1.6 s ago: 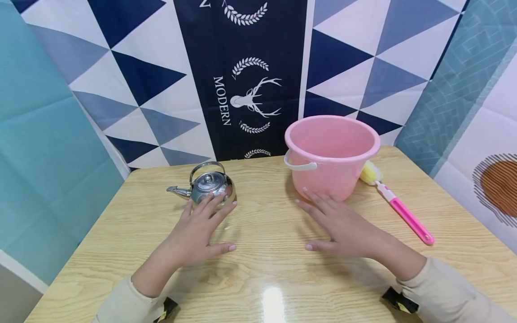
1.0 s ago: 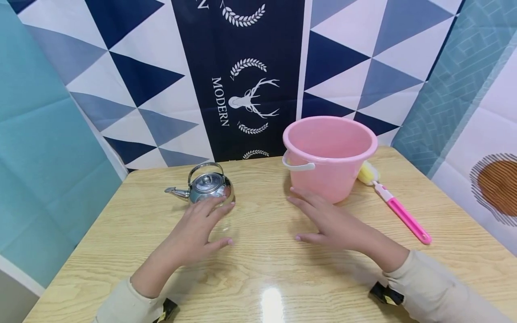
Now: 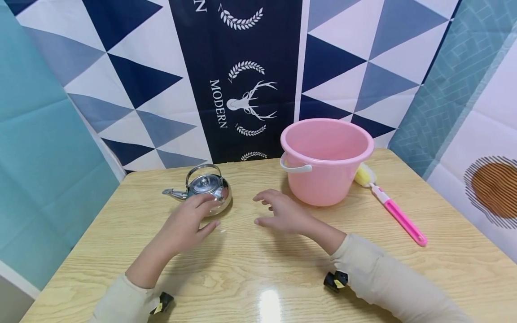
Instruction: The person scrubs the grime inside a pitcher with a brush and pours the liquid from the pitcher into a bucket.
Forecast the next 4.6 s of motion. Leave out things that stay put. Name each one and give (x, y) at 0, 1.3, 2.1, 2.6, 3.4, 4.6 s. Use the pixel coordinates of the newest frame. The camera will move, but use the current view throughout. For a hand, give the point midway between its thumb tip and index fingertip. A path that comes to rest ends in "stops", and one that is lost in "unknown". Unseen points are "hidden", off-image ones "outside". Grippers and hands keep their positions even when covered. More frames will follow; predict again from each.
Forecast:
round steel teapot lid: (205, 184) (205, 184) (208, 185) (209, 185) (202, 181) (181, 218)
left hand: (228, 213) (221, 188) (215, 181) (214, 180) (209, 177) (192, 214)
right hand: (263, 211) (234, 191) (222, 190) stops

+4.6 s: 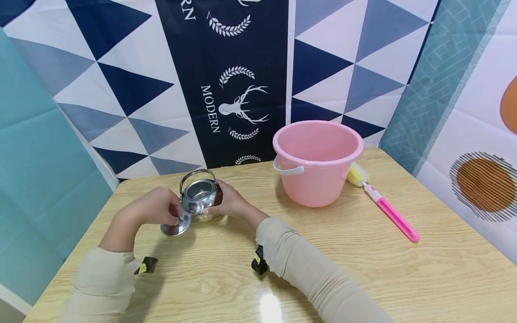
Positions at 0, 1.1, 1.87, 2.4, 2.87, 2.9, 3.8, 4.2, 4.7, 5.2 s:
round steel teapot lid: (175, 223) (165, 240) stops
left hand: (186, 220) (173, 235) (173, 235) (192, 220) (200, 208) (200, 207) (221, 198) (219, 199) stops

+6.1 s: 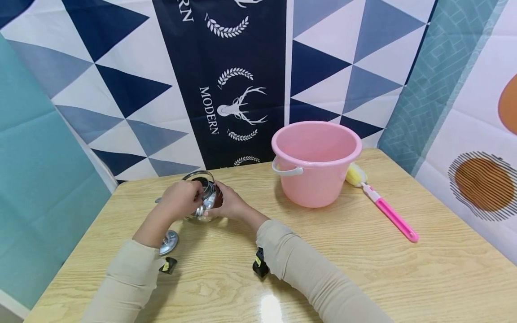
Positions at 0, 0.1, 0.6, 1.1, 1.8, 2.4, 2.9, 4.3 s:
perforated steel tea strainer: (201, 187) (201, 186) (200, 185) (199, 187) (197, 196) (198, 217) (202, 240) (205, 243)
left hand: (207, 198) (207, 197) (206, 195) (205, 199) (203, 211) (202, 232) (201, 248) (212, 248)

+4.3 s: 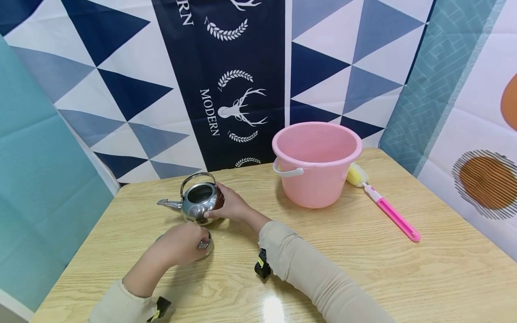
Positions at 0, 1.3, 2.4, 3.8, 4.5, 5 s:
left hand: (213, 249) (226, 224) (236, 226) (259, 223) (277, 226) (293, 228)
right hand: (218, 197) (238, 206) (251, 215) (277, 220) (300, 222) (319, 219)

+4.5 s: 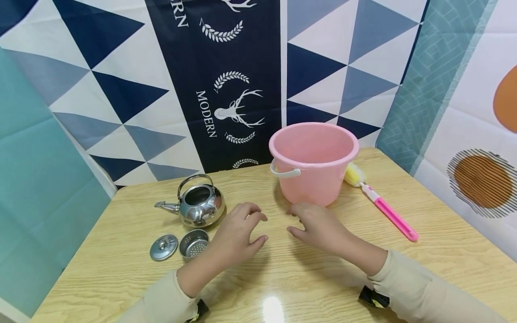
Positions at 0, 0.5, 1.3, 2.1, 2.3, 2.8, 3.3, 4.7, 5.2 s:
yellow sponge brush with pink handle: (376, 199) (376, 199) (376, 199) (376, 199) (376, 199) (376, 199) (376, 199) (375, 202) (353, 192)
left hand: (274, 228) (290, 229) (315, 241) (345, 249) (353, 252) (371, 250) (374, 238) (420, 243) (372, 222)
right hand: (297, 223) (316, 220) (344, 212) (376, 205) (378, 203) (391, 198) (398, 198) (406, 192) (401, 193)

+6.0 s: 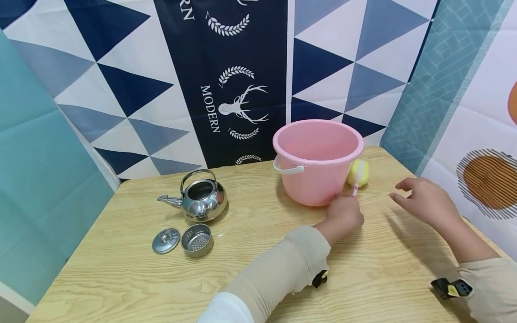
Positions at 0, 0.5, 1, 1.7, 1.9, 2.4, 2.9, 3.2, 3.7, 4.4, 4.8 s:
yellow sponge brush with pink handle: (355, 194) hidden hidden (361, 191) (364, 191) (361, 184) (345, 172) (339, 168) (320, 174) (293, 182) (274, 181)
right hand: (402, 192) (401, 190) (400, 191) (410, 188) (408, 188) (398, 189) (387, 189) (380, 186) (364, 184) (343, 191) (330, 193)

